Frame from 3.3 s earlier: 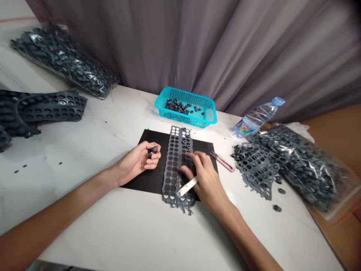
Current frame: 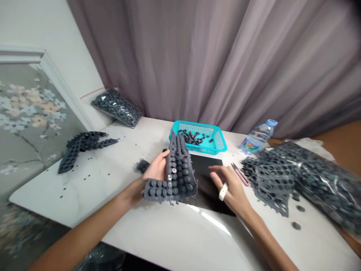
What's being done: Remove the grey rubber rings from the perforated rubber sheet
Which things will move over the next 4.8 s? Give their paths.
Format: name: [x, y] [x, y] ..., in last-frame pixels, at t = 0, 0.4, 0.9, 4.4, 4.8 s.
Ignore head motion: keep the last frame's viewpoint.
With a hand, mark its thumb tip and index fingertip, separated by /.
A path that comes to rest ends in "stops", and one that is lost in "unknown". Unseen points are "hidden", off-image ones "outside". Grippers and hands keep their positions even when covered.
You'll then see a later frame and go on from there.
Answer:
white pen-like tool: [223, 192] [215, 192] [219, 181] [211, 192] [230, 186]
grey rubber sheet full of rings: [181, 170] [194, 181] [205, 186] [202, 202] [202, 200]
grey rubber sheet full of rings: [157, 189] [167, 188] [171, 201] [125, 156] [126, 158]
left hand: [176, 151]/[190, 155] [203, 193]/[200, 192] [189, 210]/[182, 205] [137, 140]/[132, 137] [171, 150]/[169, 147]
right hand: [212, 174]/[211, 170] [201, 177]/[205, 181] [215, 174]/[217, 181] [209, 192]/[218, 198] [217, 174]/[223, 190]

